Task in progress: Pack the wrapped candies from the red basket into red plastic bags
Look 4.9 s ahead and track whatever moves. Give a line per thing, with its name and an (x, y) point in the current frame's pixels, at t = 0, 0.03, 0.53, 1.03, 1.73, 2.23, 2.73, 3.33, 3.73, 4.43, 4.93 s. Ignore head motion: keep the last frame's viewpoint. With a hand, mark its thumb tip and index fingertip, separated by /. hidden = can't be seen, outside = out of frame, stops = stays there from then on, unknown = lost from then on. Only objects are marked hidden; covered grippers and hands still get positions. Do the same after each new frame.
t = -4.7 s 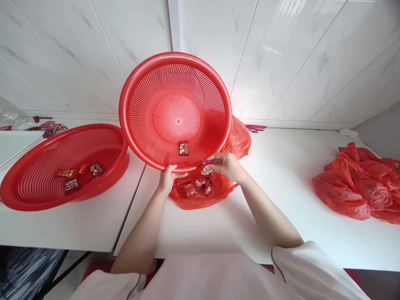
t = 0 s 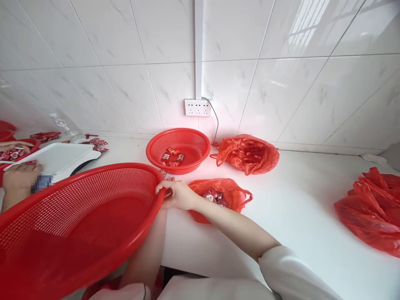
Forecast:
red plastic basket: (78, 229) (76, 228) (97, 189) (99, 185) stops
red plastic bag: (219, 198) (219, 198) (219, 198) (219, 198) (222, 178) (221, 191) (211, 179) (221, 176) (219, 181) (222, 170) (223, 172)
right hand: (158, 211)/(158, 195) (155, 211)/(155, 195) (139, 192)/(135, 182) (193, 195)/(186, 185) (276, 154)/(279, 145) (226, 159)/(214, 151) (242, 160)/(239, 158) (226, 160)/(217, 156) (221, 164)/(219, 163) (238, 150)/(235, 157) (240, 152)/(237, 151)

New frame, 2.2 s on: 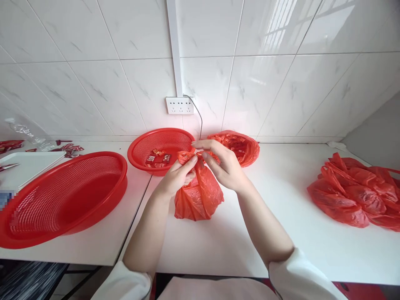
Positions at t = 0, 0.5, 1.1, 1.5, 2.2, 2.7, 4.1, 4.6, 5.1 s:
red plastic bag: (198, 190) (189, 177) (198, 173) (196, 177) (198, 166) (197, 167) (223, 190) (359, 172) (328, 173)
left hand: (199, 158)/(199, 168) (190, 153)/(202, 155) (200, 170)/(204, 174) (196, 163)/(200, 173) (179, 149)/(179, 160) (174, 146)/(174, 163) (180, 167)/(180, 168) (174, 167)/(174, 168) (179, 170)/(177, 172)
right hand: (204, 157)/(191, 150) (221, 156)/(219, 155) (207, 158)/(198, 154) (202, 162)/(200, 162) (218, 147)/(216, 155) (219, 150)/(217, 148) (230, 187)/(225, 187) (376, 164)/(378, 163) (315, 167)/(316, 166)

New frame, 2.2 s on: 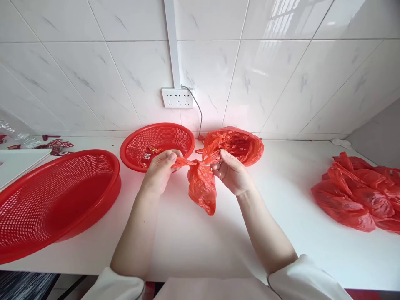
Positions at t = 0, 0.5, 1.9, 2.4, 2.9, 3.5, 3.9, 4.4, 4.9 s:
red plastic bag: (202, 185) (201, 190) (223, 197) (370, 177) (335, 176) (325, 171) stops
red plastic bag: hidden hidden hidden hidden hidden (231, 147) (221, 146) (215, 174) (204, 181)
left hand: (177, 153)/(176, 165) (170, 150)/(171, 169) (178, 172)/(177, 172) (171, 171)/(171, 171) (177, 176)/(174, 176) (182, 179)/(181, 181) (189, 167)/(190, 164) (213, 187)/(210, 173) (174, 170)/(174, 174)
right hand: (222, 150)/(219, 159) (224, 154)/(221, 151) (233, 191)/(227, 191) (394, 168)/(393, 167) (321, 168)/(322, 167) (237, 151)/(234, 153) (236, 146)/(232, 151) (223, 155)/(218, 166) (226, 172)/(224, 169)

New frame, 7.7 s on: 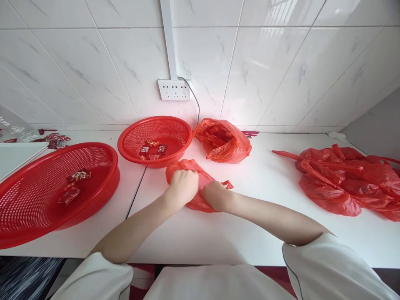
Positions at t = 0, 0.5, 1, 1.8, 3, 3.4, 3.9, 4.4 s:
red plastic basket: (155, 141) (155, 141) (155, 141) (155, 141) (163, 123) (185, 119) (190, 122) (197, 121)
red plastic bag: (197, 187) (201, 191) (199, 194) (197, 198) (192, 194) stops
orange-red snack packet: hidden hidden hidden hidden (167, 151) (179, 151) (179, 151) (183, 151)
red and gold wrapped candy: hidden hidden hidden hidden (175, 134) (200, 153) (199, 155) hidden
dark red wrapped candy: hidden hidden hidden hidden (184, 149) (191, 156) (191, 157) hidden
small orange wrapped candy: hidden hidden hidden hidden (148, 147) (165, 151) (166, 150) (169, 149)
left hand: (193, 176)/(192, 176) (185, 201)/(188, 200) (178, 212)/(183, 201) (178, 202)/(192, 182) (175, 170)/(177, 165) (184, 174)/(188, 168) (184, 175)/(189, 170) (187, 176)/(192, 171)

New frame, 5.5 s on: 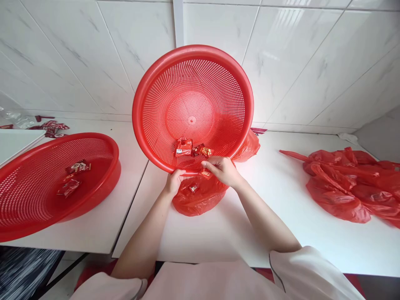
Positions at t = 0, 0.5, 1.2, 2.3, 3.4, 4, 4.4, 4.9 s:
red plastic basket: (193, 111) (202, 114) (198, 112) (203, 113) (205, 115) stops
orange-red snack packet: (184, 148) (185, 148) (185, 148) hidden (209, 155) (216, 153) (214, 153) (214, 157)
red and gold wrapped candy: (206, 152) (208, 168) (208, 172) (205, 183) hidden hidden hidden hidden
dark red wrapped candy: (197, 151) (199, 151) (200, 151) (194, 162) (210, 187) stops
right hand: (203, 165)/(203, 170) (204, 171)/(198, 167) (206, 168)/(202, 168) (205, 165)/(203, 170) (209, 159)/(206, 155) (210, 157)/(208, 156) (208, 161)/(206, 155) (206, 164)/(204, 161)

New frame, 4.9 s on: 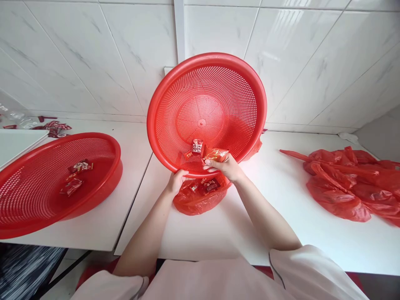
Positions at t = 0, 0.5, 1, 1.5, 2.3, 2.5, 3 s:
red plastic basket: (207, 116) (208, 116) (203, 114) (198, 111) (189, 111) (183, 109) (184, 108)
orange-red snack packet: (216, 156) (194, 192) stops
red candy with white lettering: (198, 147) (198, 146) (197, 145) (195, 144) (202, 166) (205, 187) (205, 187)
small orange wrapped candy: (189, 155) (190, 156) (202, 165) hidden hidden hidden hidden
left hand: (189, 171)/(193, 162) (191, 172)/(195, 165) (189, 171)/(194, 163) (187, 169)/(191, 161) (181, 167)/(186, 164) (179, 165)/(182, 164) (177, 162)/(185, 159)
right hand: (207, 162)/(206, 160) (202, 165)/(197, 155) (205, 166)/(195, 161) (205, 162)/(199, 165) (204, 169)/(203, 169) (209, 163)/(205, 170) (221, 157)/(220, 147)

